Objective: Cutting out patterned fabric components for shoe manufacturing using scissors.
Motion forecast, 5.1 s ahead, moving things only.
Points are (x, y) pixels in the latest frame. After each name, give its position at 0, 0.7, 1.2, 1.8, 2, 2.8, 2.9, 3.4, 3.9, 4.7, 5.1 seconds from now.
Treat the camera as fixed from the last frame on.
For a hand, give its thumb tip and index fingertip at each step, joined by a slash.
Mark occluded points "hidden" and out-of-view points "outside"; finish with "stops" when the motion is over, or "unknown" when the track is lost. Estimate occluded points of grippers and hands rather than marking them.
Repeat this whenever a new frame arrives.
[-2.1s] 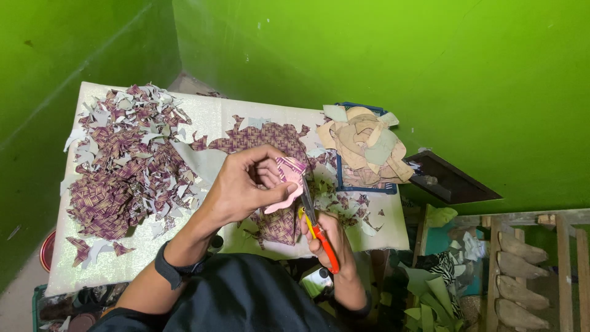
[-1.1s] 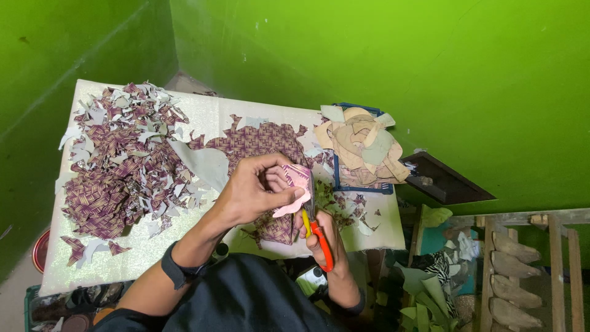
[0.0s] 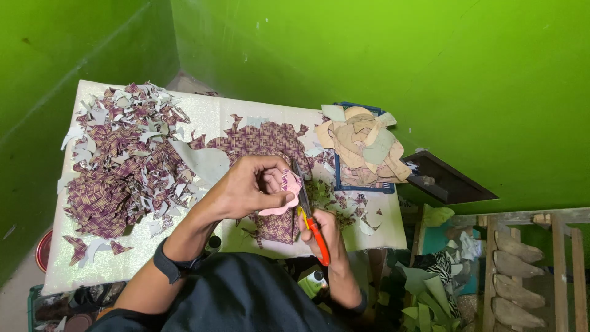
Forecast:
scissors with orange and yellow handles: (307, 212) (306, 213) (311, 212) (339, 194) (339, 191) (304, 216) (304, 216) (306, 217) (308, 214) (349, 201) (336, 202)
small pink pattern template: (287, 195) (286, 195) (285, 196) (295, 199) (293, 197) (287, 189) (287, 190) (289, 192) (288, 192) (292, 199) (307, 187)
small purple patterned fabric piece: (289, 180) (286, 182) (287, 183) (298, 192) (300, 187) (291, 174) (291, 173) (292, 176) (290, 176) (304, 202) (312, 195)
left hand: (289, 198)/(286, 189) (288, 201)/(285, 189) (287, 201)/(279, 192) (294, 209)/(290, 197) (295, 194)/(293, 189) (288, 186)/(284, 182) (289, 186)/(284, 183) (291, 190)/(288, 186) (291, 190)/(287, 187) (292, 207)/(289, 170) (303, 192)/(297, 162)
right hand: (304, 235)/(306, 228) (311, 252)/(304, 230) (311, 242)/(308, 232) (303, 203)/(316, 198) (304, 197)/(316, 194) (303, 237)/(295, 223) (301, 237)/(296, 225) (304, 238)/(297, 224) (299, 228)/(303, 233) (314, 204)/(329, 202) (308, 210)/(324, 206)

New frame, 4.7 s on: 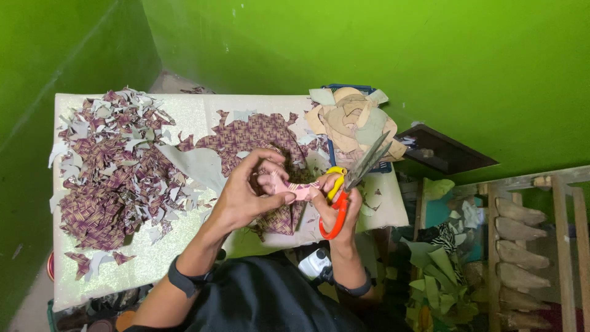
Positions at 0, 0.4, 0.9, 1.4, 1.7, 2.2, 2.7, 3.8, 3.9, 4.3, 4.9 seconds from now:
scissors with orange and yellow handles: (348, 183) (335, 186) (363, 163) (378, 146) (385, 142) (381, 168) (370, 177) (359, 176) (357, 176) (353, 178) (387, 149)
small pink pattern template: (290, 189) (304, 175) (335, 178) (352, 169) (360, 165) (377, 124) (382, 135) (373, 139) (371, 139) (368, 139) (343, 164)
small purple patterned fabric piece: (302, 190) (310, 182) (341, 183) (360, 177) (365, 172) (385, 134) (385, 141) (379, 143) (378, 143) (375, 143) hidden
left hand: (291, 198)/(283, 161) (300, 180)/(290, 151) (338, 177)/(331, 153) (358, 180)/(354, 162) (364, 176)/(361, 159) (377, 141)/(378, 118) (379, 149)/(384, 126) (373, 154)/(378, 125) (371, 155)/(377, 126) (369, 156)/(374, 127) (353, 182)/(361, 153)
right hand: (313, 191)/(328, 186) (308, 197)/(323, 191) (336, 170)/(355, 166) (357, 153)/(372, 151) (364, 149)/(376, 147) (397, 185)/(363, 178) (384, 194)/(353, 188) (373, 196)/(351, 187) (371, 198)/(349, 188) (367, 199)/(347, 190) (364, 167)/(368, 157)

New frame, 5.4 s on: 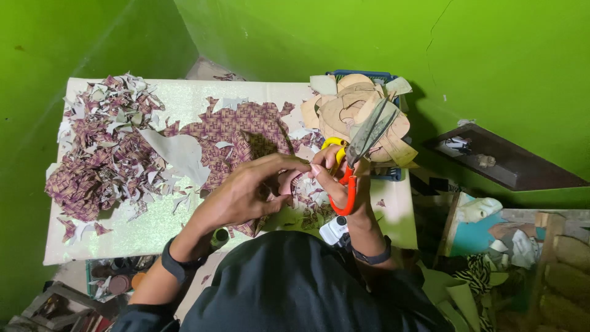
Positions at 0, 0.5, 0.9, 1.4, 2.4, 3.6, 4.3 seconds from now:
scissors with orange and yellow handles: (353, 157) (331, 196) (332, 206) (323, 206) (335, 204) (330, 195) (317, 190)
small pink pattern template: (289, 180) (253, 169) (259, 165) (265, 176) (269, 186) (284, 178) (259, 140)
small purple patterned fabric piece: hidden (265, 172) (268, 175) (270, 188) (271, 196) hidden (268, 136)
left hand: (288, 204)/(308, 166) (232, 192)/(275, 158) (229, 198)/(283, 167) (235, 201)/(293, 177) (243, 210)/(300, 192) (262, 193)/(311, 171) (262, 146)/(263, 118)
right hand: (316, 170)/(329, 163) (347, 232)/(339, 213) (349, 241)/(345, 218) (335, 246)/(330, 212) (344, 211)/(342, 204) (334, 212)/(328, 200) (331, 226)/(321, 209)

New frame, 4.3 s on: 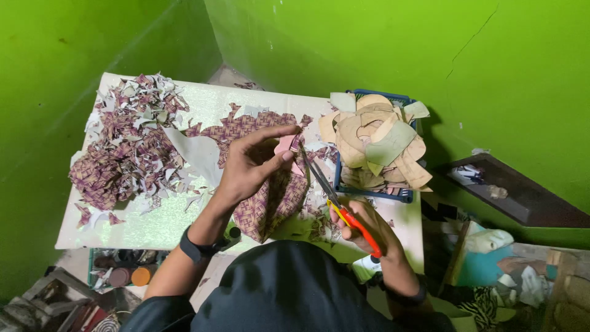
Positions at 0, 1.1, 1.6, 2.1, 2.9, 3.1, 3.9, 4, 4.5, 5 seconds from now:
scissors with orange and yellow handles: (336, 202) (340, 208) (340, 209) (340, 210) (361, 189) (353, 179) (348, 195) (346, 204) (336, 210) (332, 209)
small pink pattern template: (287, 148) (283, 147) (290, 154) (281, 150) (296, 163) (309, 176) (268, 164) (258, 161) (258, 162) (269, 170)
small purple patterned fabric piece: (296, 146) (295, 161) (302, 164) (294, 163) (306, 168) (318, 183) (303, 151) (296, 147) (301, 152) (310, 161)
left hand: (289, 155)/(293, 129) (286, 156)/(280, 137) (288, 163)/(282, 143) (280, 158)/(272, 136) (297, 172)/(292, 150) (312, 184)/(311, 167) (299, 164)/(295, 160) (292, 157)/(285, 155) (296, 160)/(289, 154) (306, 172)/(300, 166)
right hand: (349, 237)/(336, 221) (330, 240)/(351, 220) (332, 241)/(349, 221) (330, 246)/(349, 219) (340, 206)/(353, 199) (322, 188)/(340, 184) (334, 214)/(351, 200) (336, 220)/(343, 216) (330, 231)/(339, 220) (327, 228)/(339, 218)

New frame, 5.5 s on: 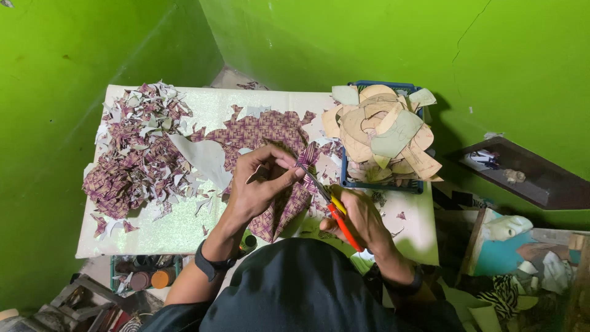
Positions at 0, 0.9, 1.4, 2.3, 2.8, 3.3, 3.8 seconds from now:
scissors with orange and yellow handles: (330, 200) (331, 193) (344, 178) (330, 204) stops
small pink pattern template: (260, 173) (274, 176) (289, 169) (253, 179) (202, 179) (128, 183) hidden
small purple patterned fabric piece: (306, 160) (314, 159) (325, 150) (267, 170) (226, 172) (139, 181) (113, 173)
left hand: (299, 172)/(295, 167) (313, 169)/(307, 164) (323, 161)/(319, 158) (270, 176)/(264, 175) (220, 180)/(214, 177) (127, 182)/(127, 180) (91, 176)/(93, 175)
right hand: (319, 226)/(337, 205) (332, 218)/(335, 204) (334, 197)/(337, 192) (331, 216)/(334, 214) (239, 195)/(237, 170) (150, 187)/(152, 185) (113, 173)/(119, 170)

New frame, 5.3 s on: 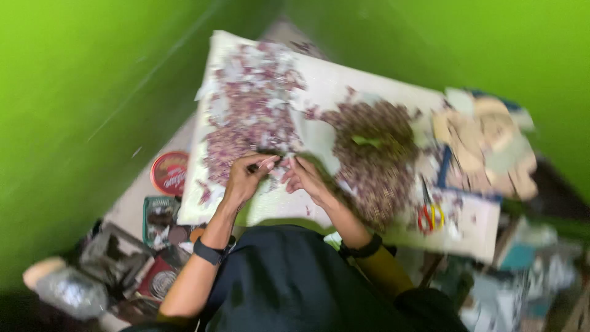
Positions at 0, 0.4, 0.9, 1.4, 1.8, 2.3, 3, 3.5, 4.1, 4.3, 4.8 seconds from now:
small pink pattern template: (271, 167) (330, 182) (382, 198) (406, 196) hidden hidden (528, 235) (514, 213) (499, 189) (492, 179) (458, 186)
large purple patterned fabric sheet: (369, 157) (369, 157) (369, 157) (369, 156) (372, 154) (410, 161) (435, 176) (420, 165) (426, 173) (424, 172) (425, 165)
left hand: (273, 165)/(277, 157) (329, 183)/(329, 185) (380, 196)/(378, 186) (366, 172)/(353, 161) (385, 193)/(386, 188) (388, 179)/(383, 160) (415, 153)/(417, 156) (407, 157)/(425, 154) (427, 167)/(430, 176) (432, 167)/(438, 173) (433, 166)/(429, 174)
right hand: (291, 160)/(283, 166) (340, 186)/(335, 182) (388, 198)/(387, 195) (413, 183)/(408, 179) (382, 177)/(379, 173) (481, 164)/(472, 156) (509, 175)/(496, 173) (476, 155)/(470, 150) (503, 173)/(507, 150) (481, 188)/(485, 167) (453, 189)/(459, 167)

